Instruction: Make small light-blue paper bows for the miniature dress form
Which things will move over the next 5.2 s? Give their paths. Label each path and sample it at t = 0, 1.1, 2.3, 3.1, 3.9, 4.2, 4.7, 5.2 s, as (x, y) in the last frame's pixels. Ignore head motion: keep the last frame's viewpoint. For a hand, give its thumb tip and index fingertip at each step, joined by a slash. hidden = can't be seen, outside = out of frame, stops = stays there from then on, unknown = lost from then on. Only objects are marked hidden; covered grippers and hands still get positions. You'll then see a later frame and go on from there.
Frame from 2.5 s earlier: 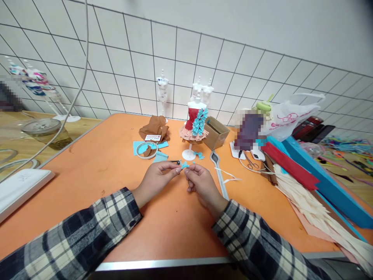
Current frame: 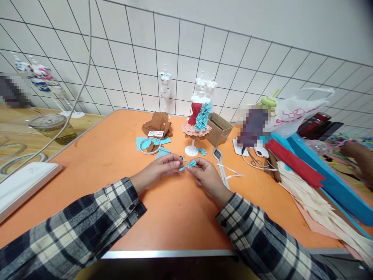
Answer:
light-blue paper bow strip: (188, 166) hidden (187, 167) (185, 166) (184, 169) (183, 169) (175, 150) (179, 152)
left hand: (181, 163)/(184, 163) (186, 169)/(182, 175) (182, 168)/(182, 171) (181, 167)/(179, 171) (179, 169)/(181, 170) (183, 169)/(185, 163) (175, 155)/(175, 159) (176, 157)/(179, 158)
right hand: (187, 167)/(190, 167) (186, 171)/(182, 166) (188, 170)/(186, 159) (188, 168)/(187, 155) (185, 174)/(182, 162) (190, 168)/(186, 167) (191, 159)/(188, 159) (191, 156)/(190, 159)

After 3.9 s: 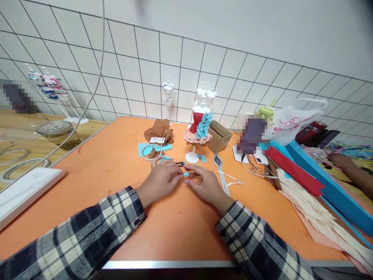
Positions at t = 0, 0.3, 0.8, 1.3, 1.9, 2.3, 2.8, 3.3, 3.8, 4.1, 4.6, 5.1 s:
light-blue paper bow strip: (186, 175) (184, 175) (177, 157) (181, 159) (173, 154) (173, 156) (175, 157) (180, 160) (185, 165) (184, 165) (186, 165) (181, 161)
tiny light-blue paper piece: hidden hidden hidden (187, 166) (188, 166) (187, 174) (187, 176) (190, 169) (186, 171) stops
left hand: (181, 176)/(183, 177) (185, 176)/(187, 170) (177, 162)/(177, 166) (178, 163)/(180, 165) (174, 159)/(175, 160) (172, 158)/(172, 163) (175, 159)/(176, 165) (178, 164)/(178, 168) (183, 170)/(184, 172) (183, 169)/(183, 172) (183, 170)/(184, 172) (179, 166)/(180, 168)
right hand: (186, 181)/(184, 169) (191, 175)/(188, 174) (192, 165)/(190, 166) (192, 163)/(192, 165) (194, 168)/(189, 167) (193, 171)/(188, 169) (189, 173)/(186, 174) (192, 167)/(191, 162) (188, 171)/(188, 166) stops

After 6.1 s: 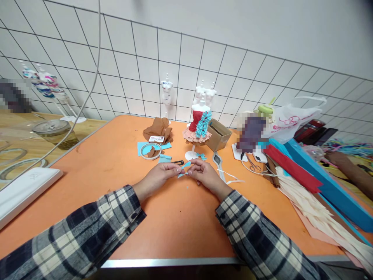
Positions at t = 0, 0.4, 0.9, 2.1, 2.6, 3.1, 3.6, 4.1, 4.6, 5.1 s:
light-blue paper bow strip: (186, 165) (175, 158) (177, 159) (163, 150) (172, 158) (176, 157) (178, 159) (183, 162) (175, 155) (177, 157)
tiny light-blue paper piece: (181, 176) (183, 176) hidden (199, 160) (203, 166) (207, 172) (207, 172) (207, 172) hidden hidden
white tape backing strip: hidden hidden hidden hidden (186, 170) (216, 139) (219, 132) hidden hidden hidden
left hand: (182, 169)/(184, 172) (175, 160)/(176, 167) (186, 175)/(175, 170) (177, 162)/(164, 160) (183, 170)/(171, 166) (175, 159)/(176, 169) (172, 158)/(176, 171) (180, 164)/(181, 169) (174, 157)/(175, 167) (183, 169)/(174, 168)
right hand: (188, 172)/(187, 164) (186, 175)/(183, 167) (186, 175)/(184, 166) (200, 160)/(199, 162) (187, 173)/(186, 168) (222, 141)/(221, 141) (223, 132)/(221, 132) (222, 132)/(220, 130) (200, 164)/(199, 164) (200, 165)/(200, 166)

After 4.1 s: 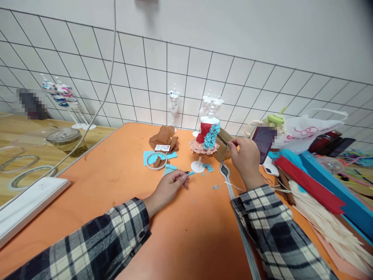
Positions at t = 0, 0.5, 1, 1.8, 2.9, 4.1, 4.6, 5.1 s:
light-blue paper bow strip: (190, 173) (182, 167) (184, 168) (186, 172) (184, 171) (195, 183) (194, 186) (197, 185)
tiny light-blue paper piece: (216, 187) hidden hidden (194, 187) hidden hidden hidden hidden
left hand: (187, 176)/(188, 181) (181, 169)/(182, 180) (190, 182)/(181, 180) (193, 188)/(183, 182) (195, 184)/(183, 182) (187, 187)/(189, 190) (187, 191)/(194, 186) (189, 186)/(192, 188)
right hand: (231, 143)/(229, 141) (208, 176)/(206, 175) (208, 177)/(207, 178) (196, 186)/(198, 187) (195, 182)/(193, 180) (193, 190)/(195, 170) (192, 190)/(193, 186) (192, 190)/(194, 182)

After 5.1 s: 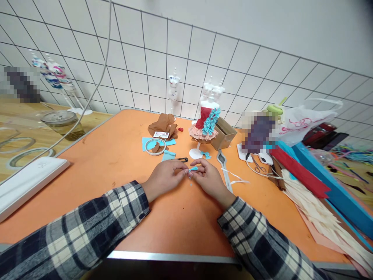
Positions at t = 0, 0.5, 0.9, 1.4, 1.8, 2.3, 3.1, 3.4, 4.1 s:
light-blue paper bow strip: (194, 169) (196, 168) (197, 178) (195, 181) (194, 176) (193, 168) stops
left hand: (186, 170)/(189, 172) (184, 169)/(190, 169) (186, 174)/(192, 176) (184, 178)/(186, 180) (186, 180)/(185, 181) (189, 171)/(187, 176) (189, 172)/(190, 175) (190, 169)/(189, 174) (190, 171)/(191, 171)
right hand: (189, 174)/(191, 166) (196, 167)/(187, 178) (193, 174)/(193, 174) (191, 176)/(192, 177) (192, 176)/(191, 177) (196, 176)/(192, 176) (191, 171)/(193, 170) (191, 172)/(194, 165) (190, 173)/(192, 174)

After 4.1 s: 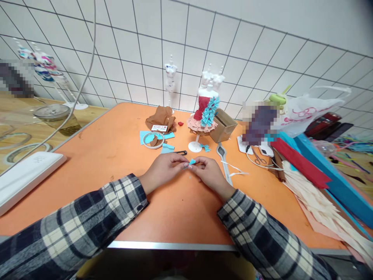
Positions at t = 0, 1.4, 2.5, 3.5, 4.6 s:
light-blue paper bow strip: (192, 162) (188, 161) (176, 155) (183, 161) (183, 161)
black thread snips: (181, 152) (181, 152) (197, 156) (193, 162) (190, 161)
left hand: (188, 164)/(189, 164) (188, 162)/(186, 163) (176, 155)/(179, 153) (183, 159)/(185, 159) (184, 160)/(184, 159)
right hand: (189, 166)/(191, 167) (190, 164)/(191, 168) (194, 160)/(194, 153) (188, 167)/(190, 160) (188, 165)/(190, 163)

